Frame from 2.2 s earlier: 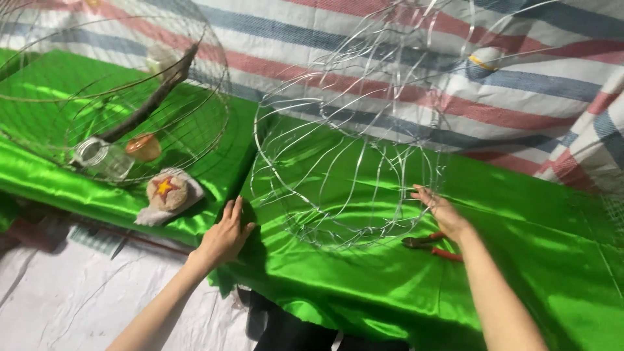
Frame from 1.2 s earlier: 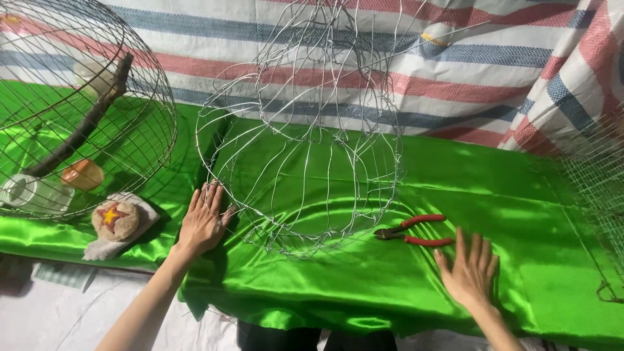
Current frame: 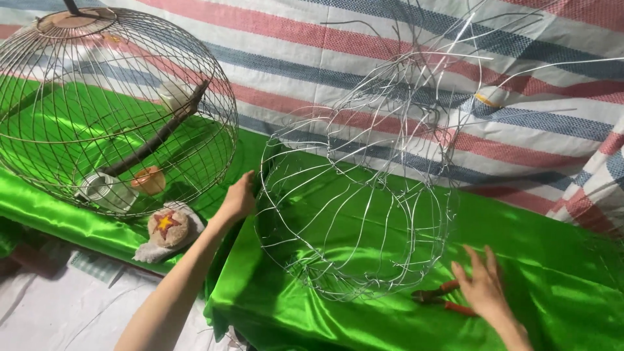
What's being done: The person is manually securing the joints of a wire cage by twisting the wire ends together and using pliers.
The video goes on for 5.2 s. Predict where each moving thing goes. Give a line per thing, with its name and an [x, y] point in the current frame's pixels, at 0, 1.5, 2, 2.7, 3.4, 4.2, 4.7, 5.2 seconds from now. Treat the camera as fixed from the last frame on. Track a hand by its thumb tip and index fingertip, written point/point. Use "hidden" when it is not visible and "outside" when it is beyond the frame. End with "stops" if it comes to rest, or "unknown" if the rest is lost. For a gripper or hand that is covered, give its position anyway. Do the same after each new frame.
left hand: [241, 200]/[252, 172] [253, 135]/[267, 146] [311, 149]/[292, 110] [353, 126]/[339, 85] [391, 113]/[378, 87] [385, 109]/[375, 93] [383, 107]/[375, 93] [378, 124]/[369, 89]
right hand: [454, 264]/[466, 244] [463, 196]/[467, 183] [471, 115]/[486, 81] [430, 110]/[476, 72] [422, 111]/[454, 66] [430, 110]/[434, 78] [428, 109]/[437, 77] [410, 92]/[450, 60]

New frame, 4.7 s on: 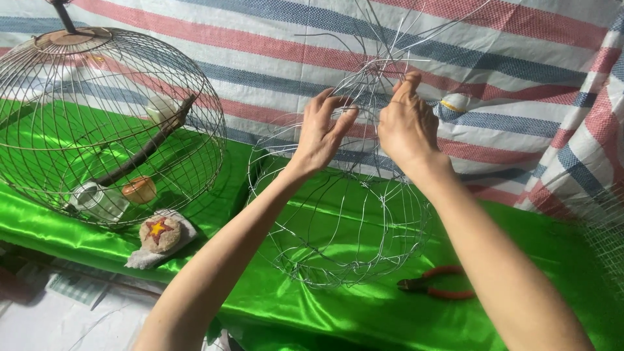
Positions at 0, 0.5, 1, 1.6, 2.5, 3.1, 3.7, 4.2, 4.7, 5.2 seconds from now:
unfinished silver wire cage frame: [343, 175] [343, 173] [344, 175] [342, 174] [339, 172] [332, 166] [329, 165] [333, 164] [335, 160] [339, 162]
left hand: [358, 106]/[351, 97] [355, 120]/[345, 93] [256, 145]/[252, 131] [249, 156]/[261, 158] [244, 157]/[248, 171] [235, 157]/[237, 171] [231, 155]/[233, 172] [234, 153]/[236, 168] [230, 141]/[232, 158] [241, 146]/[244, 159]
right hand: [397, 108]/[402, 81] [381, 93]/[412, 67] [406, 145]/[451, 76] [415, 170]/[416, 151] [461, 177]/[443, 181] [420, 218]/[391, 219] [414, 215]/[393, 220] [412, 213]/[392, 215] [406, 211]/[387, 214] [410, 217]/[393, 220]

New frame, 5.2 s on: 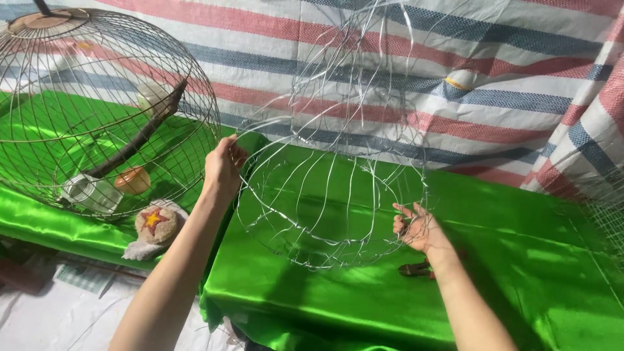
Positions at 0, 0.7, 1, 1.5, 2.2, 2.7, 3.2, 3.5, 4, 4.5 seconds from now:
unfinished silver wire cage frame: [337, 148] [330, 150] [331, 151] [332, 152] [337, 155] [340, 158] [342, 159] [342, 161] [343, 161] [340, 155]
left hand: [233, 134]/[237, 148] [226, 145]/[230, 159] [226, 145]/[230, 160] [230, 145]/[234, 161] [241, 144]/[246, 159] [234, 139]/[241, 148] [231, 130]/[217, 124] [239, 136]/[225, 127] [243, 139]/[230, 127] [333, 247]/[315, 196]
right hand: [413, 202]/[395, 206] [412, 205]/[395, 207] [412, 205]/[395, 208] [410, 206]/[395, 207] [434, 200]/[412, 208] [424, 212]/[420, 217] [424, 217]/[422, 218] [423, 220]/[422, 219] stops

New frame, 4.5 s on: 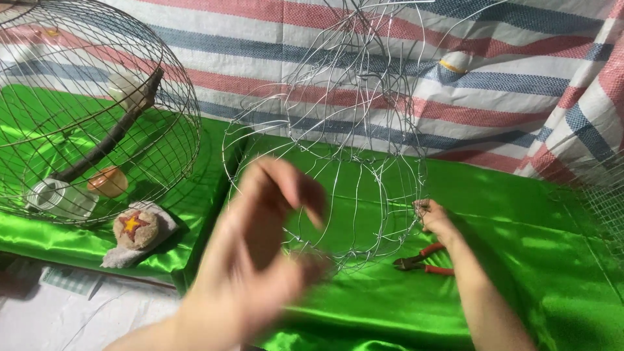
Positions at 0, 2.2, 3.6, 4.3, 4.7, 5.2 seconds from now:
unfinished silver wire cage frame: [331, 144] [323, 155] [332, 151] stops
left hand: [320, 270]/[297, 212] [125, 288]/[120, 280] [241, 164]/[235, 151] [234, 171]/[238, 154] [235, 171]/[241, 156] [237, 160]/[240, 153]
right hand: [419, 212]/[414, 206] [417, 209]/[417, 205] [379, 116]/[409, 79] [380, 102]/[414, 59] [376, 112]/[409, 63] [424, 119]/[419, 100]

